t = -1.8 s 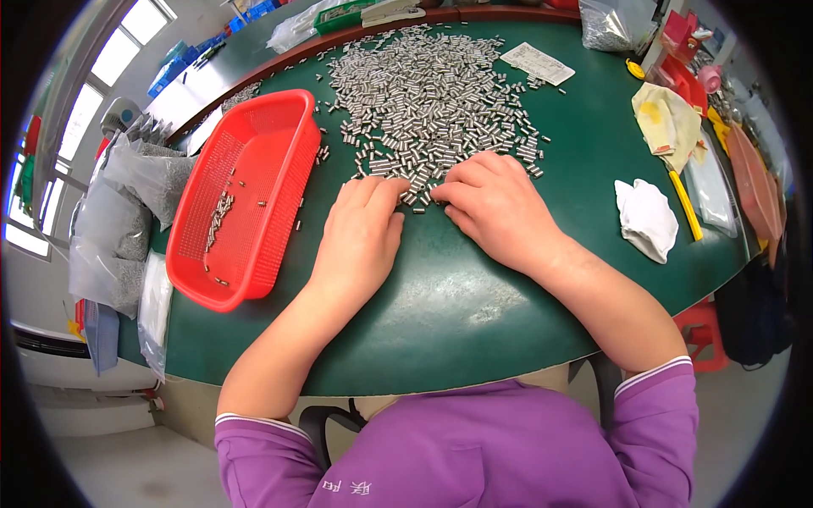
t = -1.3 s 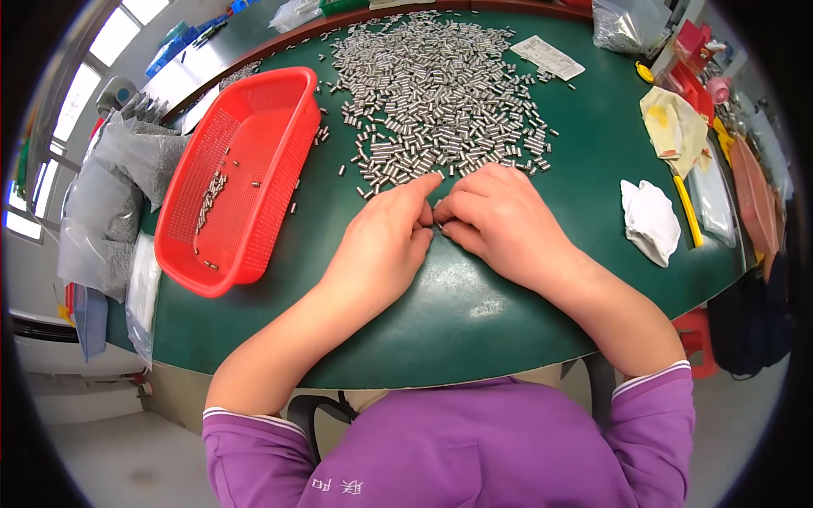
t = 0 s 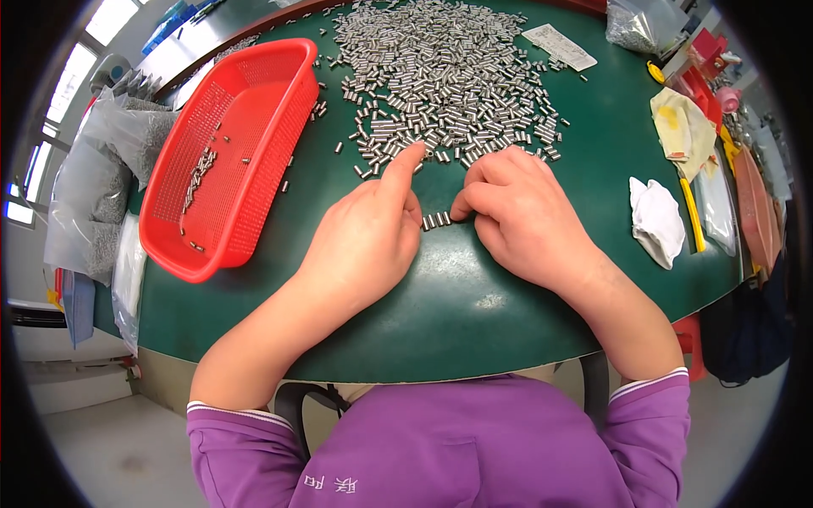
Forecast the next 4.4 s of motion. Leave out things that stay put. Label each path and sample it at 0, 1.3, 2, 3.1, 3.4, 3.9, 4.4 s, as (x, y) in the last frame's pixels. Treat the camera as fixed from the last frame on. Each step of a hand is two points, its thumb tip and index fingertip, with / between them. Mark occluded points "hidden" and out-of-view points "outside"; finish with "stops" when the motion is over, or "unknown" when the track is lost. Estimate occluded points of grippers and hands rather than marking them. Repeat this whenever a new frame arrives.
left hand: (398, 216)/(418, 148) (410, 216)/(422, 147) (413, 218)/(424, 146) (433, 236)/(445, 157) (433, 242)/(446, 164) stops
right hand: (485, 210)/(468, 213) (490, 205)/(479, 208) (486, 202)/(477, 206) (464, 233)/(467, 217) (463, 235)/(468, 220) (465, 238)/(471, 222) (481, 218)/(477, 197)

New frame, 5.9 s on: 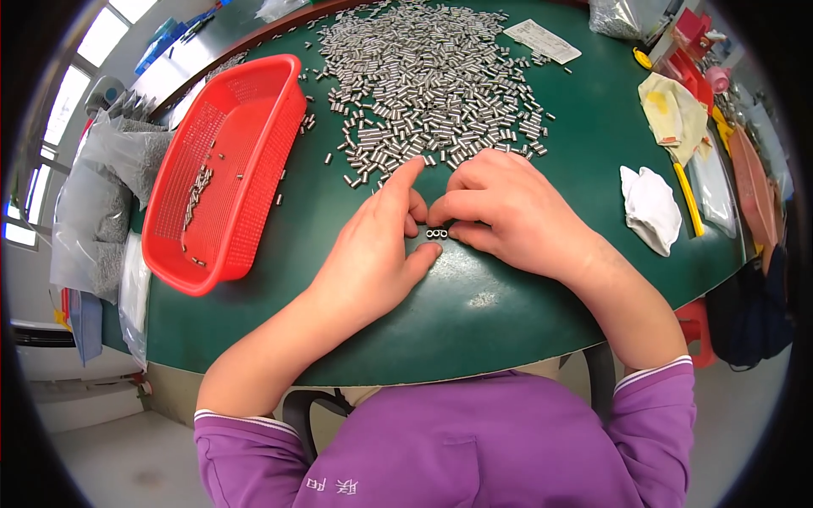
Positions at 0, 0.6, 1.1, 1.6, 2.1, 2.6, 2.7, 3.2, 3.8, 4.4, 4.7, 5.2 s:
bunch of small metal sleeves: (437, 234) (437, 234) (437, 234) (438, 231) (439, 234) (440, 236) (439, 237) (437, 236) (441, 237) (417, 190) (408, 181) (267, 114)
left hand: (430, 252)/(420, 164) (429, 254)/(424, 166) (420, 252)/(430, 171) (430, 251)/(447, 213) (449, 252)/(457, 237) (433, 252)/(440, 192) (432, 248)/(440, 191) (432, 249)/(437, 181) (438, 248)/(450, 209) (408, 187)/(415, 178) (395, 173)/(411, 171) (259, 114)/(263, 99)
right hand: (458, 229)/(449, 220) (466, 225)/(459, 217) (452, 244)/(455, 226) (552, 105)/(552, 97) (565, 89)/(562, 65) (460, 248)/(461, 224) (460, 247)/(460, 228) (462, 241)/(459, 226) (477, 196)/(472, 182) (476, 177)/(476, 163) (461, 204)/(428, 180) (474, 186)/(450, 160)

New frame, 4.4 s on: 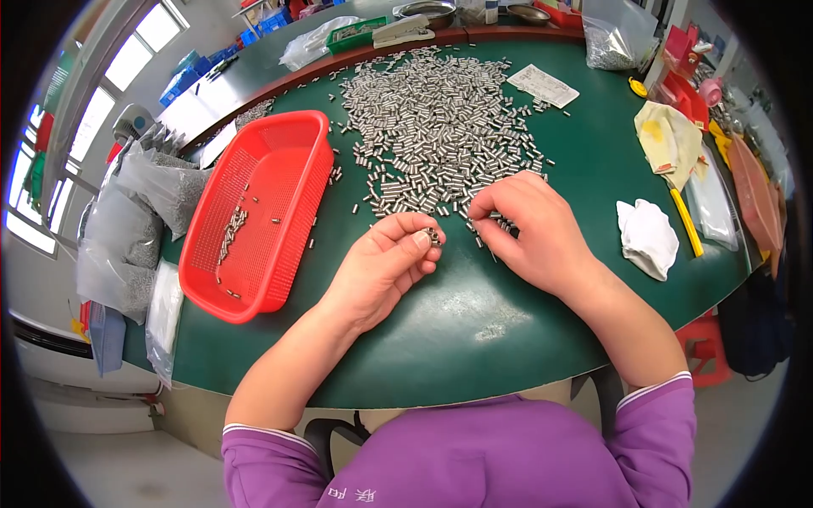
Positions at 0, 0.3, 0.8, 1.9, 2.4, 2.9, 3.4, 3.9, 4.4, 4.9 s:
bunch of small metal sleeves: (433, 236) (425, 228) (303, 168) hidden hidden hidden hidden hidden hidden hidden
left hand: (425, 234)/(431, 225) (414, 222)/(427, 220) (297, 167)/(299, 154) (403, 242)/(405, 192) (401, 239)/(408, 193) (421, 267)/(424, 214) (432, 273)/(434, 214) (434, 274)/(431, 223) (435, 283)/(439, 229) (435, 284)/(441, 230)
right hand: (484, 223)/(483, 211) (471, 247)/(441, 229) (482, 231)/(460, 210) (442, 235)/(428, 220) (451, 249)/(452, 245) (455, 264)/(447, 256) (456, 271)/(457, 256) (458, 269)/(457, 255) (462, 277)/(460, 259) (462, 277)/(463, 261)

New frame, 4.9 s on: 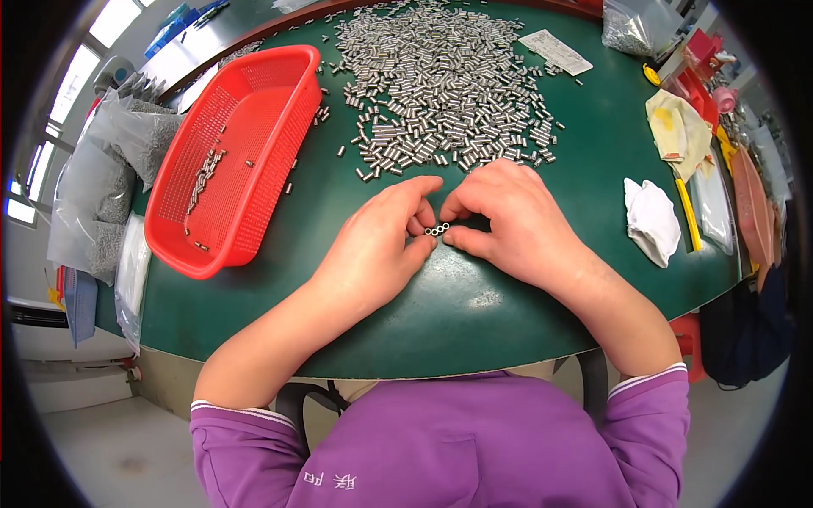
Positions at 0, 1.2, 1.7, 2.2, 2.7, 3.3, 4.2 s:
bunch of small metal sleeves: (437, 230) (438, 235) (436, 236) (436, 236) (438, 225) (412, 184) (406, 183)
left hand: (425, 243)/(437, 183) (418, 238)/(435, 169) (428, 260)/(442, 196) (434, 258)/(443, 211) (431, 233)/(432, 218) (392, 167)/(411, 171) (388, 163)/(406, 171)
right hand: (457, 237)/(459, 219) (449, 227)/(444, 217) (469, 191)/(463, 184) unknown

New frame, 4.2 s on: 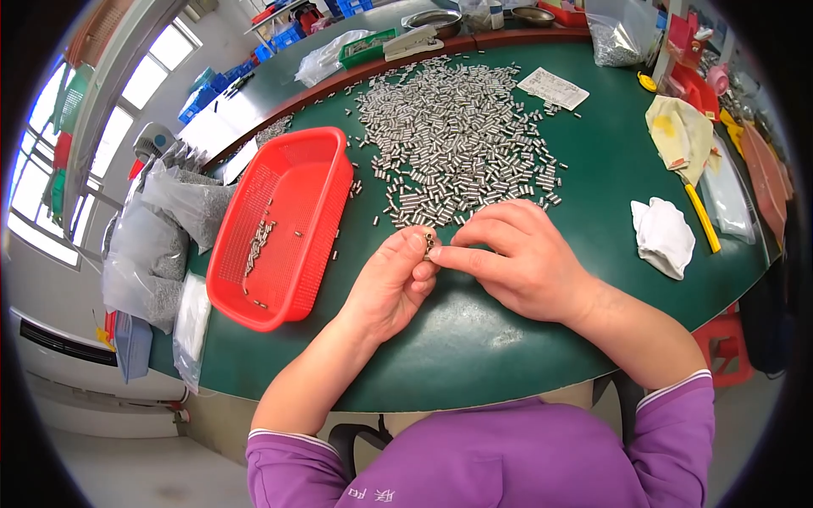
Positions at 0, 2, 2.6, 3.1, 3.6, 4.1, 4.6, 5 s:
bunch of small metal sleeves: (429, 245) (438, 248) (442, 251) (432, 252) (434, 253) (440, 250) (419, 232) (275, 197)
left hand: (412, 230)/(429, 234) (426, 240)/(438, 239) (427, 235)/(445, 247) (418, 232)/(439, 251) (417, 231)/(439, 257) (424, 232)/(440, 254) (403, 216)/(423, 231) (271, 200)/(270, 190)
right hand: (478, 267)/(440, 254) (471, 272)/(445, 256) (555, 149)/(555, 140) (516, 192)/(492, 169) (486, 254)/(445, 237) (477, 274)/(442, 264) (476, 262)/(464, 250) (475, 251)/(472, 240)

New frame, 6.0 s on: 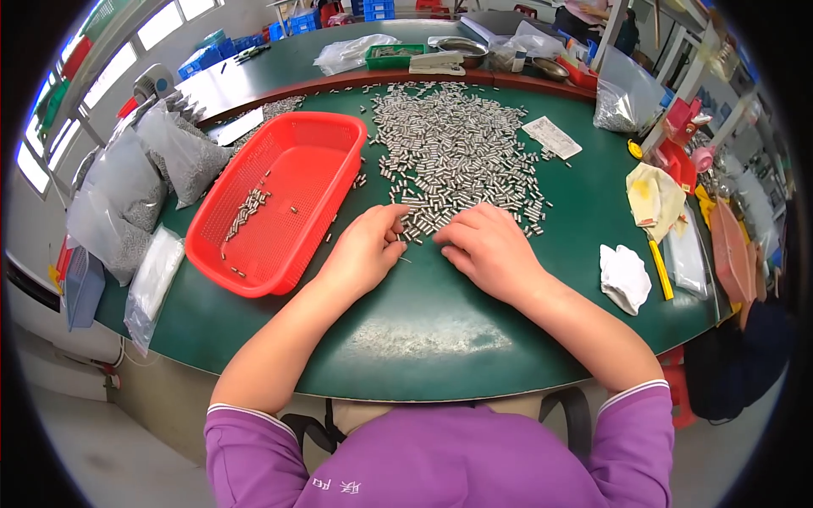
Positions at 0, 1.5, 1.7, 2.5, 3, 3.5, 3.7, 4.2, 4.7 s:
bunch of small metal sleeves: hidden (408, 242) (423, 260) (429, 268) (426, 269) (425, 267) stops
left hand: (397, 247)/(404, 211) (403, 252)/(409, 214) (411, 261)/(420, 222) (409, 271)/(427, 229) (404, 273)/(424, 229) (423, 280)/(426, 229) (422, 277)/(432, 230) (418, 274)/(425, 252) (416, 267)/(421, 246)
right hand: (446, 253)/(442, 239) (428, 251)/(424, 241) (440, 264)/(435, 255) (448, 268)/(437, 258) (446, 275)/(433, 257) (446, 259)/(434, 241) (463, 243)/(451, 224) (483, 233)/(477, 228) (456, 254)/(455, 242)

